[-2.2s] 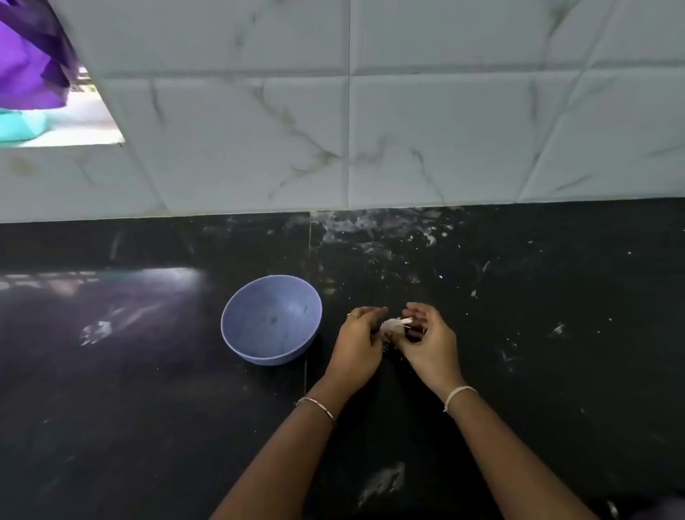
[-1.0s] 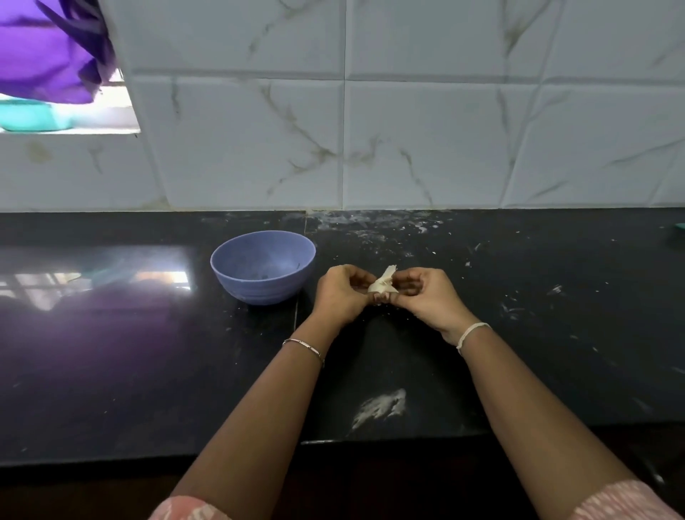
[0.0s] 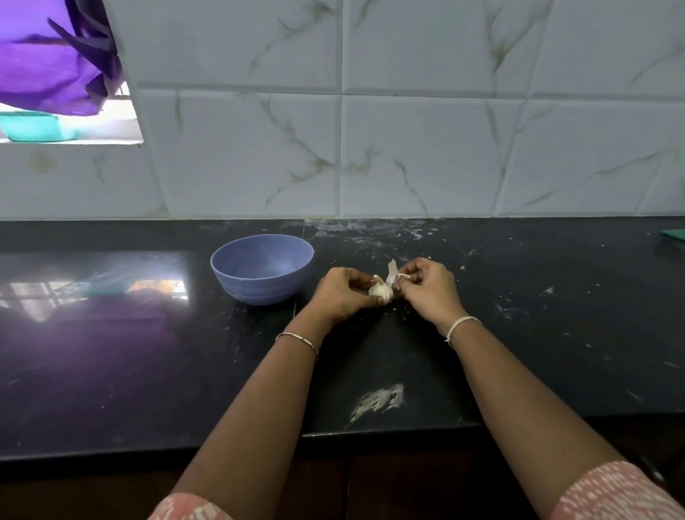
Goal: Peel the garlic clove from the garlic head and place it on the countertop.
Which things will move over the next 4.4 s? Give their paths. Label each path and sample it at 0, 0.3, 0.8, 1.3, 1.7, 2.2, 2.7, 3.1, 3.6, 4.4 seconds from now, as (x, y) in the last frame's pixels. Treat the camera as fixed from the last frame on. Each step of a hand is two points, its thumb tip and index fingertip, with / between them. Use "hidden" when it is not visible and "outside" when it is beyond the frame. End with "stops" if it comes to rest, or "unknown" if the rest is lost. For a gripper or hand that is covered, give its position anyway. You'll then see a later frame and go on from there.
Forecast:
left hand: (386, 305)/(376, 286) (390, 302)/(373, 283) (380, 299)/(371, 281) (385, 301)/(374, 286) (386, 304)/(376, 288) (367, 297)/(372, 288) (367, 292)/(367, 283) (385, 294)/(377, 283) (379, 294)/(380, 287) (382, 279)/(377, 291)
right hand: (398, 280)/(398, 277) (385, 278)/(385, 278) (418, 271)/(417, 272) (376, 288)/(376, 280) (383, 286)/(381, 282) (392, 280)/(386, 281) (376, 284)/(380, 283) (383, 284)/(383, 281) (386, 281)/(385, 279) (389, 273)/(385, 272)

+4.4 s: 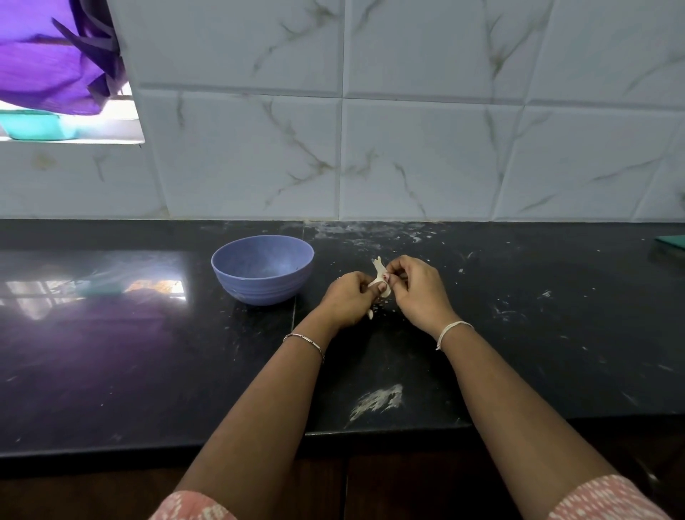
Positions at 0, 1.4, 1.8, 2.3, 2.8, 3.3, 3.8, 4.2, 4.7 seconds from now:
garlic head: (380, 282) (370, 273) (375, 275) (372, 274) (374, 274) (375, 272) (371, 271) (372, 271) (355, 275)
left hand: (382, 281)/(376, 294) (366, 255)/(376, 277) (375, 260)/(380, 277) (386, 287)/(371, 266) (375, 283)/(373, 271) (371, 281)/(372, 273) (380, 270)/(375, 275) (379, 270)/(375, 273) (353, 273)/(361, 277)
right hand: (389, 276)/(385, 274) (398, 279)/(391, 268) (372, 273)/(369, 262) (392, 261)/(386, 262) (406, 270)/(406, 268) (384, 268)/(381, 262) (382, 270)/(376, 263) (389, 263)/(383, 261) (390, 296)/(384, 297)

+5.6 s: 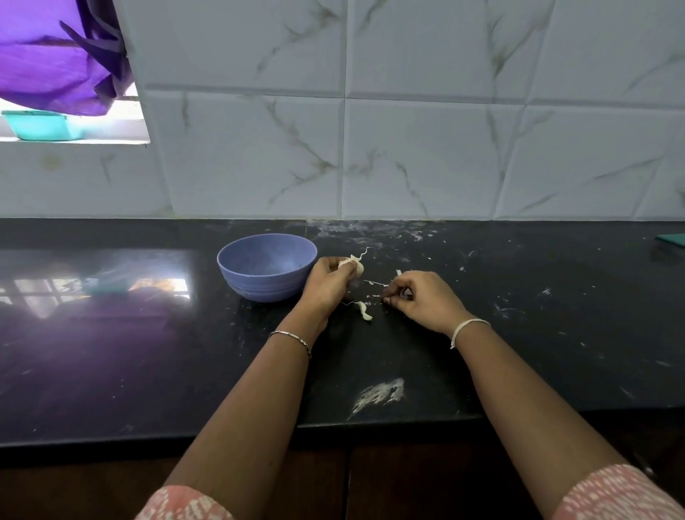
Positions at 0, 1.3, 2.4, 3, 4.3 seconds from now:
garlic head: (353, 267) (368, 262) (370, 266) (362, 269) (350, 280)
left hand: (353, 262)/(353, 264) (380, 266)/(364, 263) (367, 266)/(365, 265) (364, 269)/(370, 261) (359, 282)/(372, 276)
right hand: (387, 300)/(384, 299) (376, 266)/(373, 259) (390, 263)/(376, 259) (372, 280)/(380, 271) (377, 305)/(376, 298)

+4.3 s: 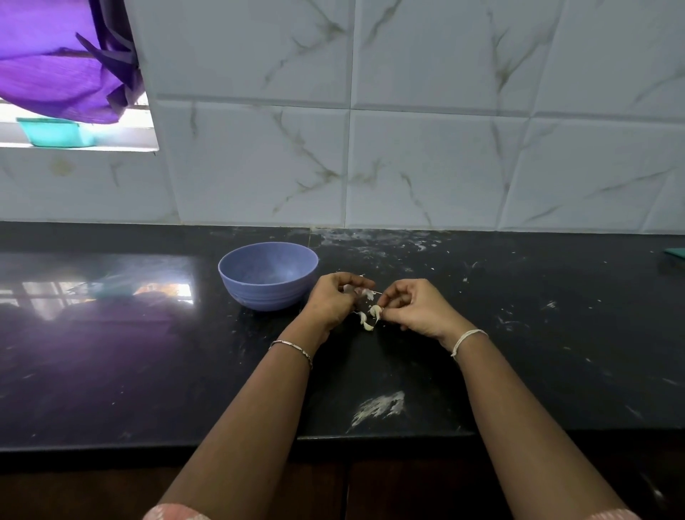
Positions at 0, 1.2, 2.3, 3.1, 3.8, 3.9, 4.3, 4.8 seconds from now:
garlic head: (352, 289) (374, 279) (379, 275) (370, 265) (372, 262) (370, 264) (368, 277) (368, 276)
left hand: (362, 291)/(374, 286) (370, 277)/(375, 273) (377, 270)/(380, 269) (366, 261)/(368, 260) (373, 265)/(366, 254) (375, 266)/(367, 253) (379, 270)/(367, 274) (380, 272)/(375, 275)
right hand: (379, 316)/(378, 308) (389, 273)/(386, 270) (392, 268)/(388, 270) (407, 273)/(400, 277) (367, 284)/(383, 276) (368, 288)/(383, 277) (386, 278)/(379, 274) (382, 274)/(379, 285)

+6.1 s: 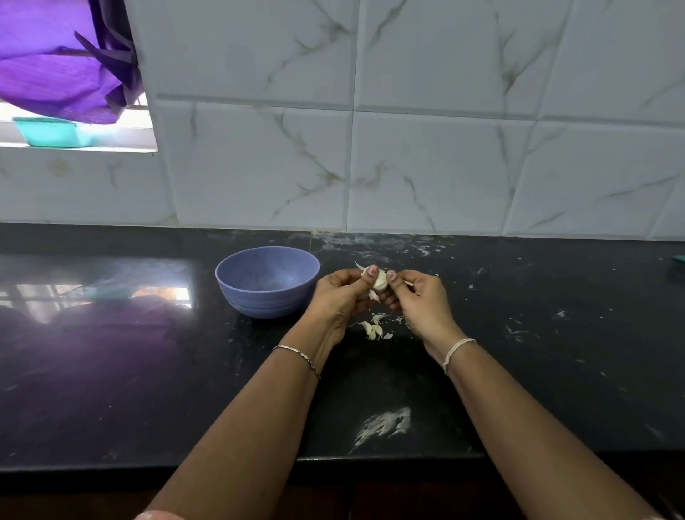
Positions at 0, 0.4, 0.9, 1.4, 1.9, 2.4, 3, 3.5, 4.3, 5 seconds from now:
left hand: (377, 270)/(377, 279) (382, 272)/(381, 278) (381, 266)/(379, 275) (367, 277)/(371, 286) (369, 281)/(368, 292) (368, 285)/(365, 293) (369, 300)/(361, 299) (384, 267)/(380, 270) (386, 277)/(386, 271) (379, 281)/(382, 287)
right hand: (388, 271)/(379, 285) (392, 271)/(383, 282) (394, 269)/(385, 285) (390, 280)/(391, 294) (391, 284)/(388, 293) (403, 274)/(393, 279) (397, 279)/(390, 283) (402, 270)/(393, 270) (388, 276)/(384, 271) (387, 283)/(382, 285)

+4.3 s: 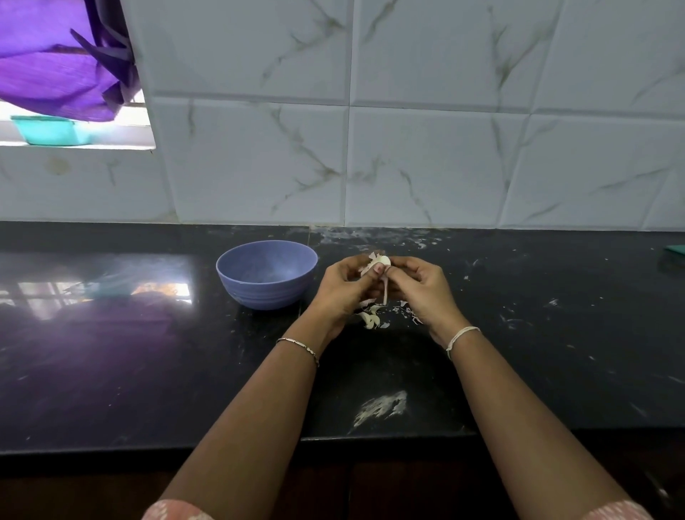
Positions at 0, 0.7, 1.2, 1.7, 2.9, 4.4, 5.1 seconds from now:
garlic head: (380, 265) (378, 278) (377, 273) (374, 277) (373, 273) (374, 280) (360, 288)
left hand: (383, 268)/(383, 263) (376, 272)/(378, 278) (386, 276)/(378, 274) (391, 275)/(379, 281) (386, 275)/(379, 279) (381, 279)/(378, 282) (380, 281)/(376, 284)
right hand: (384, 267)/(380, 263) (384, 274)/(378, 276) (386, 273)/(381, 278) (385, 277)/(383, 284) (381, 276)/(384, 279) stops

